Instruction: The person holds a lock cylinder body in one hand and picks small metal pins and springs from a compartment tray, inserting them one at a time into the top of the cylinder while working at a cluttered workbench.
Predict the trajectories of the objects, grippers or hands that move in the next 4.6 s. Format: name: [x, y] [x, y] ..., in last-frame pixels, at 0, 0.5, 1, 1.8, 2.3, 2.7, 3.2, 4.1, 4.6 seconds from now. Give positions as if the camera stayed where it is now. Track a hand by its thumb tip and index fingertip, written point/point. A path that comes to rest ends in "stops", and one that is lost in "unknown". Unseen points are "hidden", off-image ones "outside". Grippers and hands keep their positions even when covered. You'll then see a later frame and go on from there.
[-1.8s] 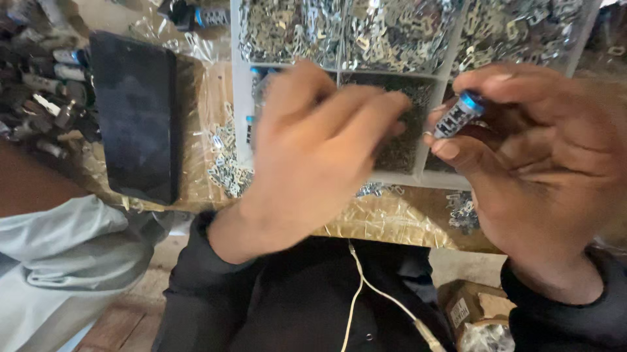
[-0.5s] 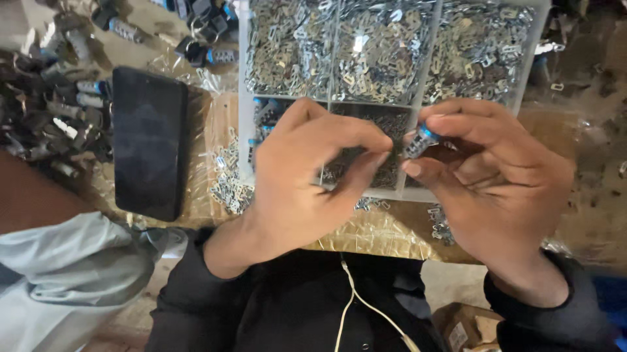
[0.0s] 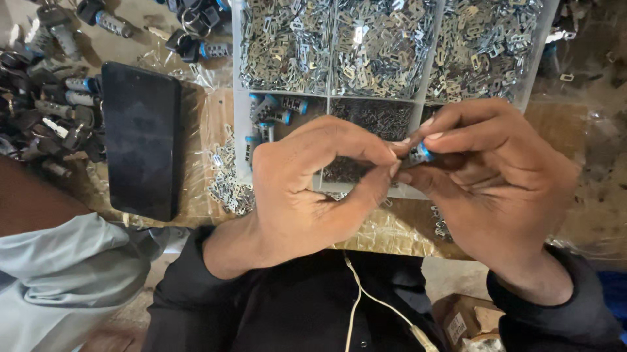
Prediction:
grey lock cylinder with blue cap: [417, 154] [441, 133] [550, 238] [459, 285] [475, 277] [544, 259] [446, 285] [445, 303] [449, 313]
black-headed keys on a ring: hidden hidden hidden hidden [289, 346] [492, 231] [478, 227] stops
left hand: [384, 167]/[382, 156] [400, 199]/[407, 161] outside outside [316, 273]/[327, 272] [434, 254]/[462, 246] [339, 253]/[354, 242] [409, 251]/[434, 224] [384, 257]/[399, 237]
right hand: [413, 163]/[432, 142] [429, 155]/[454, 117] [518, 260]/[576, 235] [447, 299]/[477, 283] [465, 293]/[502, 277] [525, 280]/[587, 268] [442, 302]/[471, 279] [433, 321]/[462, 300] [433, 325]/[467, 292]

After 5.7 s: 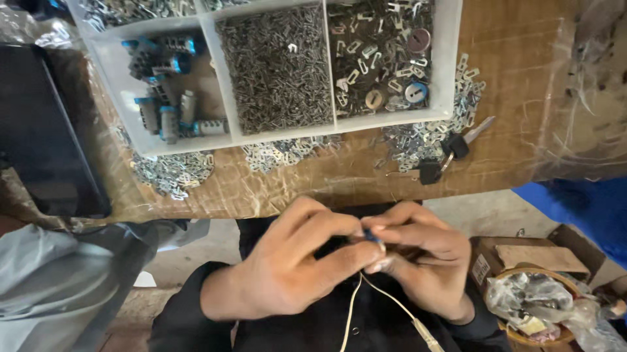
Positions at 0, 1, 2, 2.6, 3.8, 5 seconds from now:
grey lock cylinder with blue cap: [371, 239] [370, 238] [377, 241] [373, 246] [359, 229] [345, 235]
left hand: [359, 259]/[369, 246] [339, 242]/[331, 241] [327, 215]/[322, 183] [325, 220]/[325, 184] [333, 259]/[316, 245] [272, 217]/[263, 192]
right hand: [375, 261]/[377, 233] [369, 256]/[375, 220] [379, 265]/[385, 231] [372, 269]/[378, 236] [360, 254]/[360, 221] [349, 248]/[343, 210]

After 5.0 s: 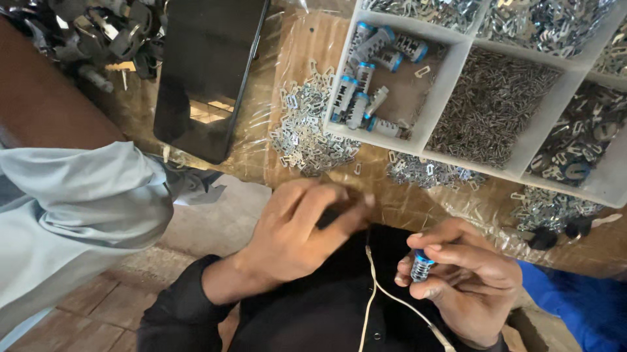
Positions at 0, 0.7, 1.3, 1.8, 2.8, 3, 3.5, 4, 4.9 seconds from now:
grey lock cylinder with blue cap: [421, 266] [412, 256] [412, 281] [441, 279] [387, 262] [405, 266] [415, 255] [416, 253] [542, 273]
black-headed keys on a ring: [562, 233] [562, 233] [562, 233] [562, 233] [562, 233] [562, 233] [562, 233] [562, 233] [523, 269]
left hand: [355, 223]/[368, 199] [395, 280]/[410, 269] [337, 224]/[346, 220] [343, 222]/[349, 209] [368, 264]/[375, 224] [349, 218]/[351, 182] [380, 273]/[397, 270] [409, 264]/[420, 260] [505, 266]/[525, 252]
right hand: [418, 279]/[430, 244] [405, 280]/[419, 250] [407, 300]/[420, 268] [432, 294]/[451, 268] [384, 282]/[389, 249] [401, 286]/[412, 251] [411, 275]/[426, 242] [405, 275]/[422, 241] [542, 284]/[550, 272]

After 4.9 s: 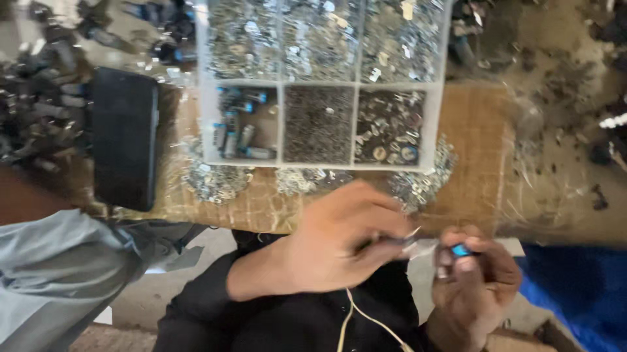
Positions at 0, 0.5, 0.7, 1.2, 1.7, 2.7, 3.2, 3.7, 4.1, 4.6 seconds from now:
black-headed keys on a ring: [390, 242] [295, 299] hidden hidden hidden hidden hidden hidden hidden hidden
grey lock cylinder with blue cap: hidden hidden hidden [321, 143] [369, 114] [364, 120] [364, 129] [361, 139] [367, 121] [366, 116]
left hand: [391, 246]/[396, 229] [296, 284]/[314, 280] [258, 149]/[255, 131] [305, 162]/[281, 141] [324, 131]/[321, 118] [336, 133]/[329, 117] [335, 136]/[332, 116] [345, 142]/[335, 125] [336, 132]/[330, 114] [343, 139]/[339, 121]
right hand: [461, 264]/[464, 251] [332, 276]/[332, 236] [376, 229]/[401, 183] [342, 139]/[328, 111] [379, 111]/[378, 88] [360, 140]/[367, 96] [361, 145]/[371, 109] [355, 151]/[364, 125] [363, 138]/[377, 103] [368, 138]/[374, 101]

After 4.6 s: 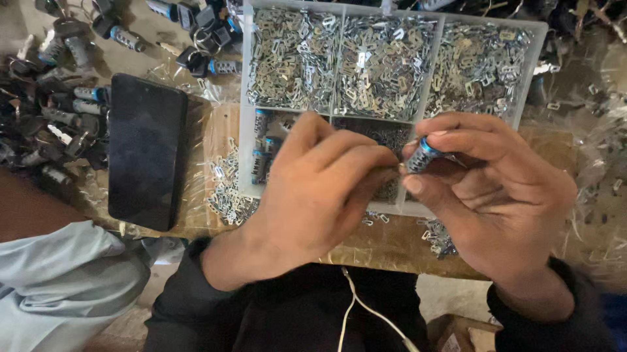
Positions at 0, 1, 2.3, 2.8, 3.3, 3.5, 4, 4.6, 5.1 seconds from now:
grey lock cylinder with blue cap: [421, 155] [404, 177] [423, 161] [415, 172] [413, 173] [413, 173] [429, 147] [425, 161] [416, 178]
left hand: [390, 173]/[390, 157] [389, 185]/[386, 170] [378, 173]/[392, 152] [391, 176]/[382, 163] [385, 174]/[363, 156] [384, 183]/[365, 166] [378, 163]/[383, 147] [375, 171]/[390, 147] [390, 182]/[378, 166]
right hand: [420, 179]/[435, 141] [405, 189]/[413, 167] [412, 175]/[432, 142] [411, 184]/[429, 154] [405, 185]/[421, 156] [401, 188]/[415, 159] [416, 170]/[435, 131] [412, 178]/[433, 161] [411, 187]/[434, 160]

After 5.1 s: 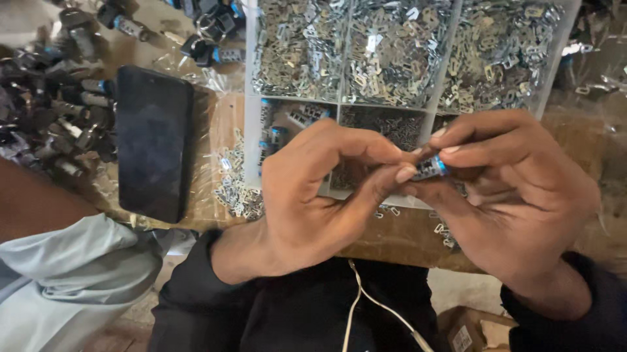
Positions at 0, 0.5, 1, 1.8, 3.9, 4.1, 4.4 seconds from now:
grey lock cylinder with blue cap: [429, 168] [441, 147] [437, 162] [442, 156] [441, 317] [456, 298] [538, 285]
left hand: [401, 172]/[389, 155] [401, 164]/[406, 135] [403, 170]/[406, 147] [394, 156]/[405, 135] unknown
right hand: [424, 177]/[449, 149] [430, 166]/[452, 130] [428, 170]/[452, 145] [432, 168]/[461, 140] [428, 327]/[455, 312] [444, 310]/[477, 293] [522, 302]/[561, 295]

